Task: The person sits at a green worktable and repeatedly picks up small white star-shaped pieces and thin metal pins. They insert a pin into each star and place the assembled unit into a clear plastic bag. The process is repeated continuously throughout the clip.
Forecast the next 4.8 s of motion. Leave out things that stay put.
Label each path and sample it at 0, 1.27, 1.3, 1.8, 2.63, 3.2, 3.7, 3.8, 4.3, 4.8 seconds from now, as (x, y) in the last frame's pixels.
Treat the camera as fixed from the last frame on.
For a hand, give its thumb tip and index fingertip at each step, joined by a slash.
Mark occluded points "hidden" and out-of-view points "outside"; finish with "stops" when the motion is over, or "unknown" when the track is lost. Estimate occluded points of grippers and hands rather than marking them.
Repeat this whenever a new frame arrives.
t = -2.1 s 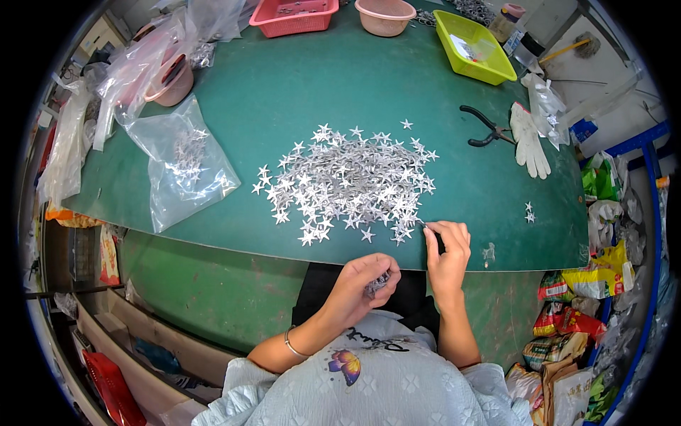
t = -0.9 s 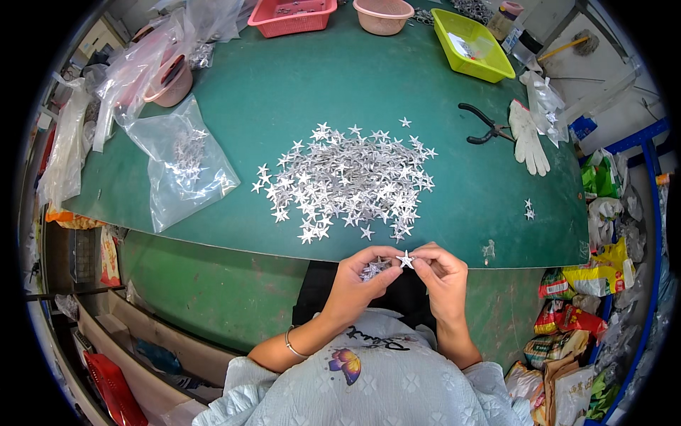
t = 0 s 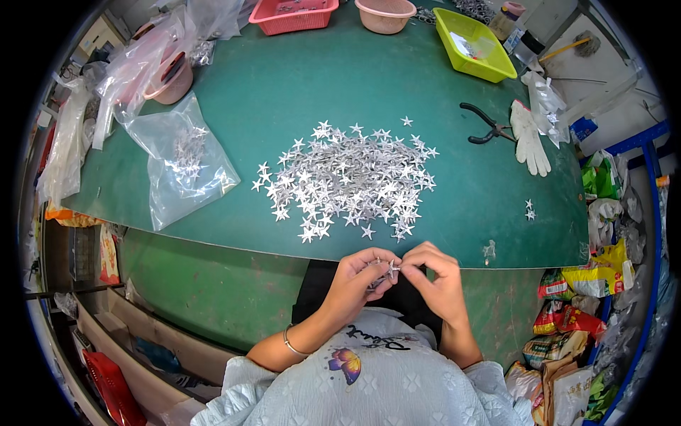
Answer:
bunch of silver-white stars: (376, 279) (366, 281) (366, 281) (367, 269) (365, 278) (372, 287) (375, 292) (374, 291) (374, 288) (382, 292)
small silver-white star: hidden (408, 232) (410, 232) (400, 259) (404, 272) (419, 285) (424, 294) (423, 294) (426, 291) (421, 278)
left hand: (385, 262)/(393, 266) (377, 250)/(390, 258) (377, 250)/(390, 258) (396, 268)/(397, 253) (397, 282)/(397, 265) (408, 293)/(414, 272) (409, 301)/(420, 278) (408, 302)/(419, 279) (411, 302)/(418, 277) (411, 292)/(419, 276)
right hand: (407, 263)/(409, 261) (414, 239)/(418, 233) (416, 238)/(420, 233) (407, 257)/(402, 257) (408, 274)/(411, 267) (418, 296)/(426, 285) (417, 306)/(422, 297) (418, 306)/(423, 297) (425, 293)/(431, 289) (417, 287)/(425, 277)

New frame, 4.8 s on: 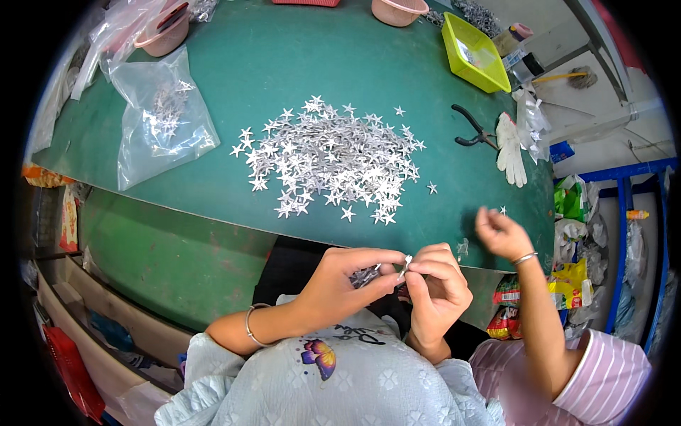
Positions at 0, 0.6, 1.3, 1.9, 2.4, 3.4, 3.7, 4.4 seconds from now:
bunch of silver-white stars: (364, 276) (359, 270) (358, 268) (355, 241) (362, 251) (361, 256) (359, 256) (356, 262)
small silver-white star: (432, 189) (432, 189) (432, 189) (419, 222) (406, 248) (405, 252) (403, 256) hidden
left hand: (395, 278)/(404, 263) (391, 269)/(398, 279) (370, 244)/(373, 258) (382, 240)/(389, 235) (394, 252)/(397, 247) (396, 258)/(399, 248) (392, 252)/(393, 261) (368, 239)/(374, 247)
right hand: (400, 274)/(411, 264) (406, 265)/(406, 252) (442, 203)/(447, 194) (420, 228)/(421, 229) (407, 255)/(411, 255) (412, 255)/(414, 257) (412, 254)/(409, 263) (395, 207)/(401, 188)

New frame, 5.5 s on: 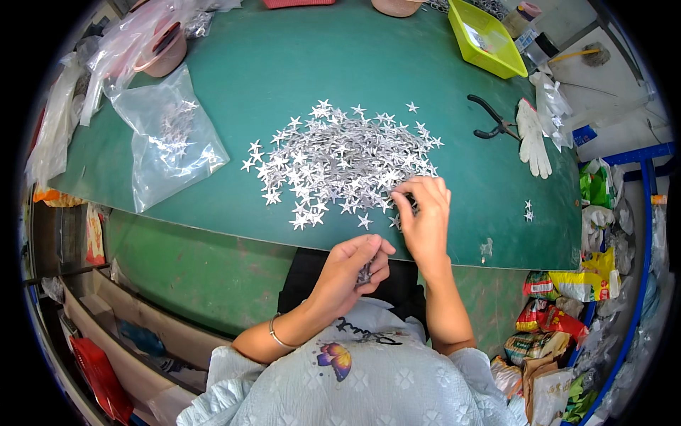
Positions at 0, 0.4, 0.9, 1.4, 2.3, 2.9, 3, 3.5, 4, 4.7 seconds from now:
bunch of silver-white stars: (364, 274) (358, 251) (361, 264) (362, 269) (364, 263) (370, 265) (360, 254) (362, 261) (369, 272) (361, 259)
small silver-white star: hidden (398, 240) (406, 256) (409, 263) (398, 259) hidden hidden hidden hidden hidden
small silver-white star: hidden hidden hidden hidden hidden (426, 211) (420, 224) (406, 256) (408, 268) (398, 256)
left hand: (375, 237)/(388, 250) (388, 249)/(392, 232) (397, 272)/(402, 249) (398, 278)/(403, 256) (397, 263)/(397, 259) (380, 245)/(393, 239) (384, 247)/(394, 236) (392, 260)/(396, 253) (401, 280)/(407, 259) (389, 256)/(390, 252)
right hand: (397, 195)/(402, 192) (408, 242)/(409, 237) (411, 255)/(419, 249) (415, 263)/(422, 257) (401, 267)/(404, 262) (433, 211)/(433, 210) (427, 225)/(424, 223) (408, 261)/(409, 255) (413, 270)/(421, 265) (408, 256)/(411, 248)

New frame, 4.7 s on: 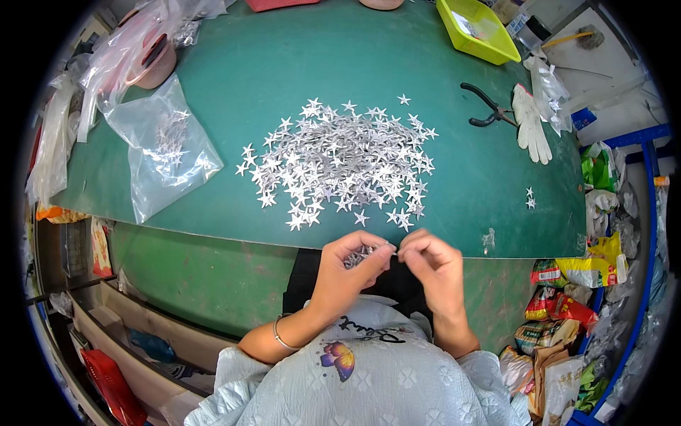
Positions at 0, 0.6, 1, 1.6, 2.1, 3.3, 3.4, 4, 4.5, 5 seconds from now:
bunch of silver-white stars: (358, 257) (358, 252) (364, 262) (365, 267) (359, 255) (368, 274) (363, 260) (365, 274) stops
small silver-white star: hidden (420, 210) (402, 253) (404, 258) hidden hidden hidden hidden hidden hidden
small silver-white star: hidden hidden hidden hidden (417, 217) (409, 255) (403, 259) (403, 273) stops
left hand: (386, 252)/(387, 249) (385, 244)/(393, 235) (400, 271)/(401, 244) (401, 276)/(403, 250) (385, 253)/(384, 258) (377, 249)/(391, 259) (384, 253)/(394, 258) (394, 279)/(402, 264) stops
right hand: (406, 251)/(409, 243) (429, 217)/(435, 212) (409, 255)/(415, 249) (410, 260)/(417, 254) (419, 233)/(423, 222) (416, 259)/(419, 252) (414, 263)/(415, 258) (404, 285)/(411, 271) (406, 274)/(413, 267) (410, 270)/(419, 266)

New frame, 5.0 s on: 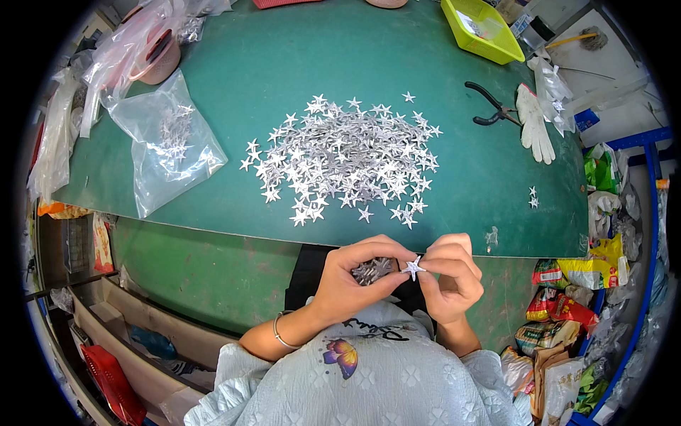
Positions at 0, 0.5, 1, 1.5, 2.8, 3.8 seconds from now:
bunch of silver-white stars: (371, 271) (369, 272) (367, 277) (372, 279) (367, 250) (370, 259)
small silver-white star: (413, 267) (414, 272) (417, 279) (420, 282) hidden hidden
small silver-white star: (409, 222) (409, 222) (409, 222) (409, 222) (410, 231) (410, 253)
left hand: (402, 279)/(409, 259) (403, 279)/(407, 261) (401, 283)/(406, 272) (401, 285)/(407, 277) (391, 247)/(400, 239) (400, 259)/(406, 241)
right hand: (414, 267)/(424, 262) (412, 273)/(424, 270) (406, 282)/(422, 285) (404, 285)/(423, 289) (419, 240)/(425, 235) (413, 255)/(418, 248)

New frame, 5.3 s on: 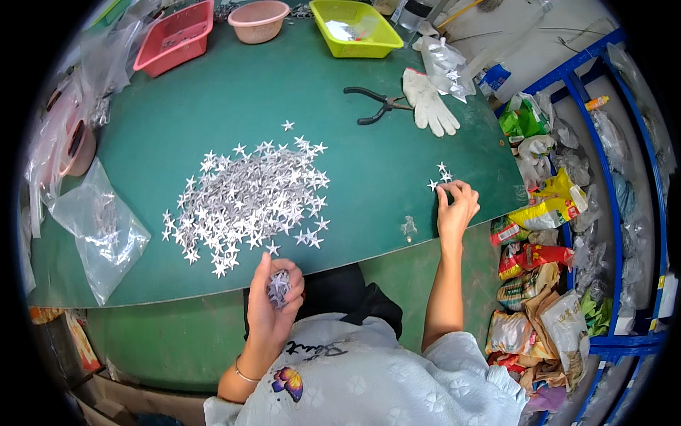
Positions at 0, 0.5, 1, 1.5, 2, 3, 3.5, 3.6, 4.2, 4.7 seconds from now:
bunch of silver-white stars: (278, 289) (282, 298) (293, 285) (296, 301) (294, 304) (290, 308) hidden hidden hidden (289, 306)
small silver-white star: (321, 224) (321, 224) (328, 263) (332, 287) hidden hidden hidden hidden hidden hidden
small silver-white star: hidden hidden hidden hidden hidden hidden hidden hidden (331, 253) (318, 290)
left hand: (263, 256)/(288, 265) (273, 260)/(287, 284) (314, 278)/(319, 263) (322, 290)/(328, 291) (298, 278)/(303, 284) (285, 287)/(302, 290) (310, 286)/(316, 281) (305, 260)/(314, 267) (307, 284)/(317, 276) (320, 296)/(318, 285)
right hand: (440, 189)/(443, 188) (333, 228)/(334, 216) (340, 266)/(340, 261) (341, 283)/(343, 279) (323, 284)/(327, 278) (317, 242)/(314, 220) (311, 220)/(313, 211) (315, 212)/(317, 203) (339, 251)/(336, 245) (327, 288)/(329, 283)

